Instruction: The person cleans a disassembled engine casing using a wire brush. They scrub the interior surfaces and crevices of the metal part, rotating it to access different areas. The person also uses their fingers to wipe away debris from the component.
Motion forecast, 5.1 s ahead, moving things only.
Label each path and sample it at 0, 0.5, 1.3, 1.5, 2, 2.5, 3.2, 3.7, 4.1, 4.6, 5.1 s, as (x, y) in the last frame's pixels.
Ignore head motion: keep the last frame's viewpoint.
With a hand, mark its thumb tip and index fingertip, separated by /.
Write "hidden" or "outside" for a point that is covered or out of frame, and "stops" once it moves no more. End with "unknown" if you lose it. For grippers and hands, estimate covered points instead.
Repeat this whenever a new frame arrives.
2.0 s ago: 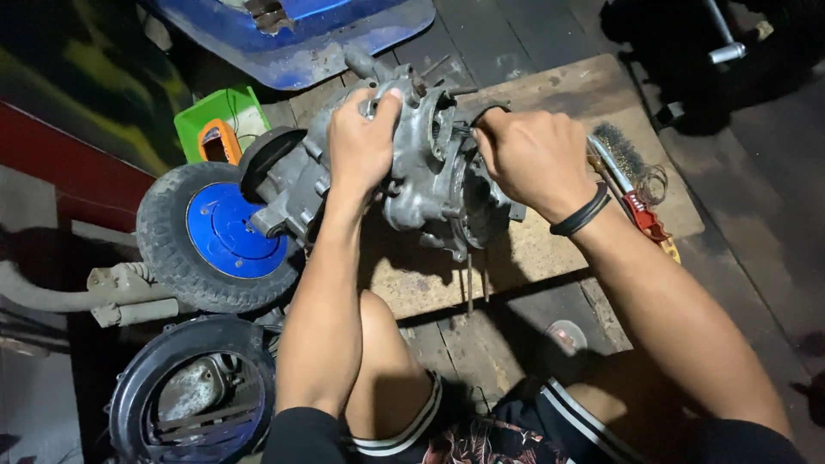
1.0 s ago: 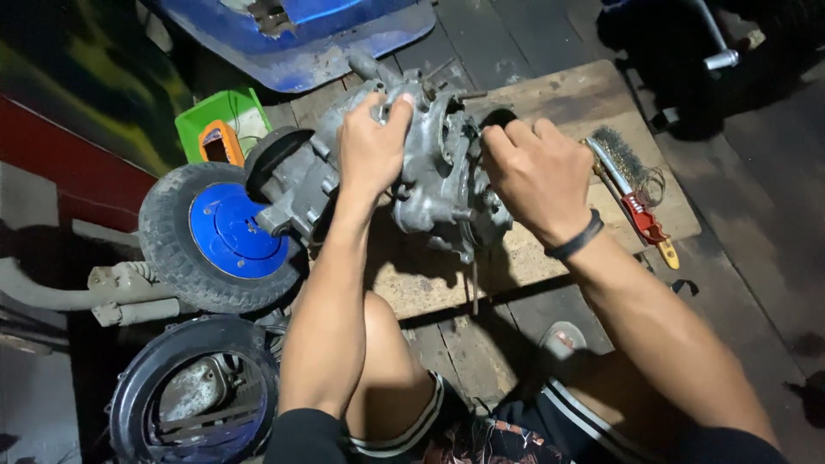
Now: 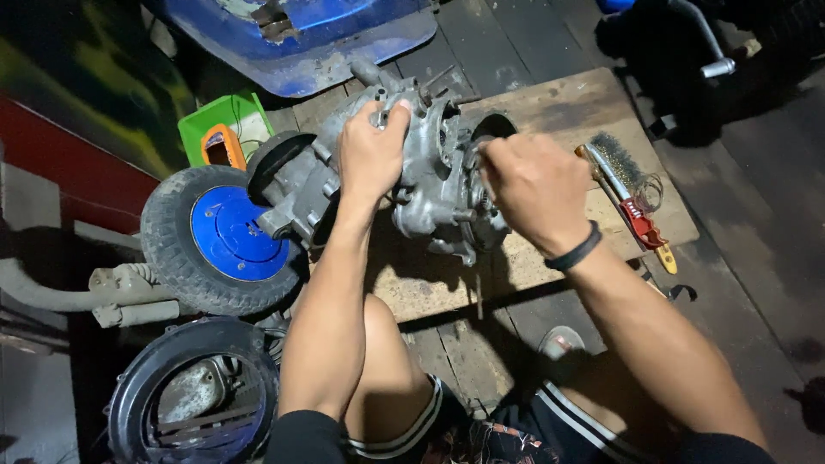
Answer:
grey metal engine casing half with round flywheel housing: (445, 178) (448, 181) (447, 180) (448, 180) (448, 184) (450, 184) (460, 187) stops
small thin wire brush: hidden hidden hidden hidden hidden hidden hidden (532, 109) (494, 140) (484, 131) (489, 119)
left hand: (403, 106)/(396, 121) (401, 106)/(392, 120) (401, 106)/(394, 117) (404, 107)/(394, 118) (403, 110)/(394, 122) (400, 108)/(395, 121) (401, 113)/(393, 126) (406, 112)/(398, 125) (402, 117)/(395, 130) (409, 122)/(402, 139) (420, 121)/(408, 136)
right hand: (488, 153)/(501, 166) (482, 160)/(491, 166) (502, 146)/(506, 154) (488, 150)/(491, 159) (498, 148)/(501, 155) (499, 141)/(504, 154) (530, 130)/(535, 141) (551, 121)/(549, 112) (510, 147)/(516, 138) (495, 134)/(512, 138) (494, 127)/(507, 144)

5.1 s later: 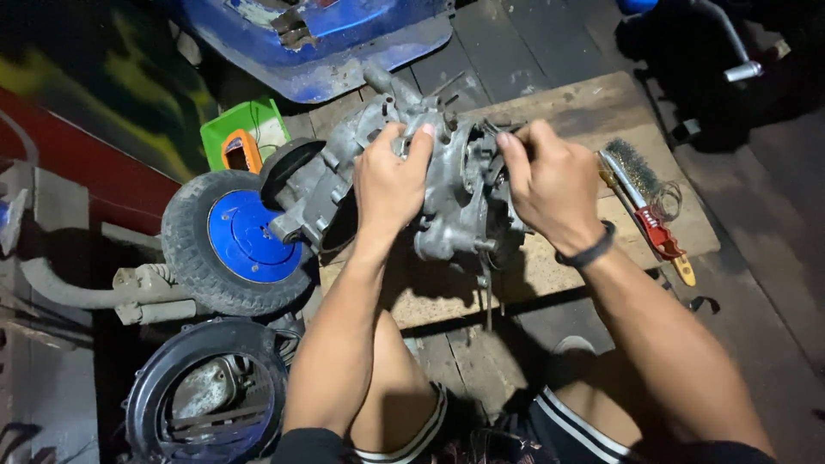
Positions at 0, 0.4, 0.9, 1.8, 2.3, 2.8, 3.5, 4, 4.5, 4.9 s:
grey metal engine casing half with round flywheel housing: (465, 193) (469, 200) (489, 180) (512, 178) (505, 182) (504, 179) (501, 180) stops
small thin wire brush: (498, 129) (498, 140) (596, 107) (606, 143) (552, 138) (574, 121) (552, 124) (550, 137) (551, 141) (588, 128)
left hand: (428, 131)/(417, 145) (418, 135)/(411, 144) (460, 97)/(457, 118) (494, 80)/(477, 95) (498, 91)/(479, 102) (488, 89)/(471, 100) (482, 90)/(468, 101) (481, 92)/(467, 101) (483, 91)/(466, 103) (474, 92)/(461, 102)
right hand: (503, 137)/(516, 153) (514, 146)/(526, 153) (607, 114)/(608, 120) (595, 147)/(600, 129) (559, 131)/(560, 130) (584, 124)/(588, 118) (577, 114)/(562, 121) (570, 122)/(564, 127) (566, 127)/(559, 127) (595, 128)/(586, 125)

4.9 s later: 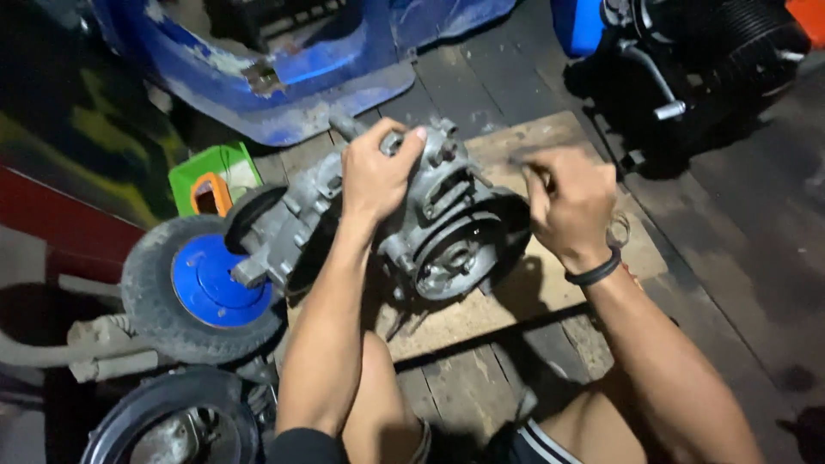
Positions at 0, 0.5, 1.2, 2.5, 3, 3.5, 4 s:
small thin wire brush: (526, 164) (520, 154) (502, 173) (498, 179) (511, 177) (516, 164) (503, 183)
right hand: (533, 163)/(524, 161) (520, 158)/(520, 152) (504, 175)/(510, 169) (492, 181)/(506, 178) (511, 178)/(521, 170) (515, 166)/(530, 164) (494, 185)/(507, 181)

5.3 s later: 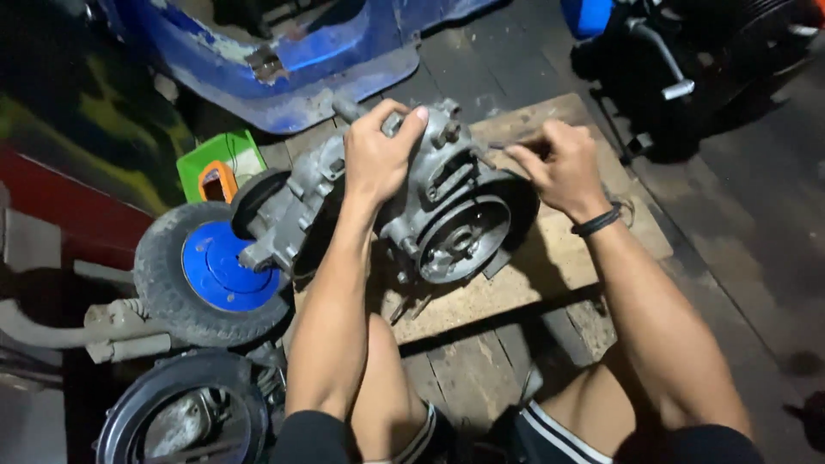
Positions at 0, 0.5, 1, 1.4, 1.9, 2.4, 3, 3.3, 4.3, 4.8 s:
grey metal engine casing half with round flywheel housing: (451, 202) (446, 219) (389, 241) (361, 246) (365, 250) (363, 245) (364, 248) (366, 242) (369, 244) (374, 241)
small thin wire brush: (513, 146) (540, 170) (489, 163) (469, 169) (438, 211) (409, 197) (370, 179) (350, 170) hidden hidden
left hand: (420, 115)/(415, 125) (372, 137)/(374, 142) (235, 212)/(248, 208) (197, 228)/(219, 230) (232, 202)/(245, 214) (259, 188)/(265, 197) (260, 177)/(267, 186) (260, 176)/(265, 187) (271, 174)/(273, 188) (268, 170)/(272, 188)
right hand: (508, 148)/(528, 149) (545, 171)/(553, 172) (494, 169)/(495, 175) (475, 178)/(478, 178) (435, 214)/(439, 202) (359, 174)/(366, 170) (383, 170)/(387, 174) (363, 147)/(397, 165) (384, 163)/(411, 188) (359, 128)/(393, 152)

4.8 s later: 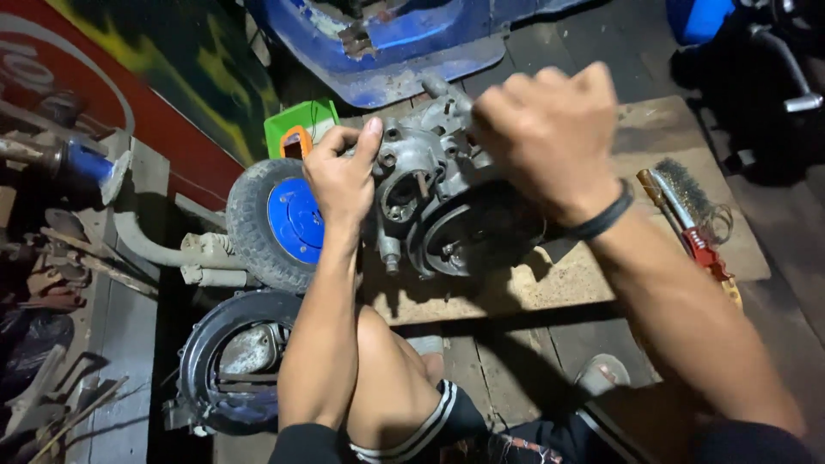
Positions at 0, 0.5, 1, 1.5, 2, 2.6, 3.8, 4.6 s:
grey metal engine casing half with round flywheel housing: (458, 209) (471, 215) (464, 212) (467, 201) (478, 212) (466, 236) stops
small thin wire brush: hidden (524, 142) (523, 142) (522, 143) (521, 144) (500, 210) (608, 241) (610, 255)
left hand: (374, 125)/(370, 144) (366, 132)/(366, 151) (390, 126)/(387, 142) (395, 117)/(385, 131) (389, 127)/(384, 142) (370, 144)/(367, 163) (361, 147)/(360, 164) (337, 151)/(370, 163)
right hand: (472, 91)/(503, 118) (522, 152)/(536, 139) (490, 191)/(528, 176) (514, 130)/(530, 143) (543, 128)/(564, 124) (510, 210)/(540, 195) (594, 299)/(592, 235) (589, 300)/(600, 239)

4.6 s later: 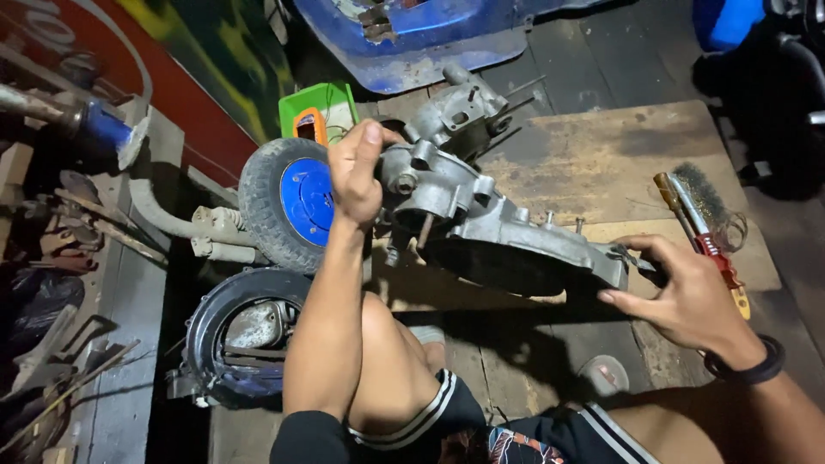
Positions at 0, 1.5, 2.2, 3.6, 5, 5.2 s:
grey metal engine casing half with round flywheel housing: (490, 229) (531, 231) (533, 228) (539, 223) (530, 222) (517, 218)
small thin wire brush: (634, 260) hidden hidden (600, 130) (584, 150) (569, 189)
left hand: (373, 131)/(401, 147) (503, 107)/(493, 125) (498, 110)/(484, 130) (493, 97)/(483, 117) (477, 100)/(474, 114) (476, 98)/(469, 121)
right hand: (609, 303)/(625, 244) (554, 149)/(578, 149) (579, 115)/(636, 159) (610, 100)/(651, 123) (598, 125)/(630, 145) (564, 181)/(596, 181)

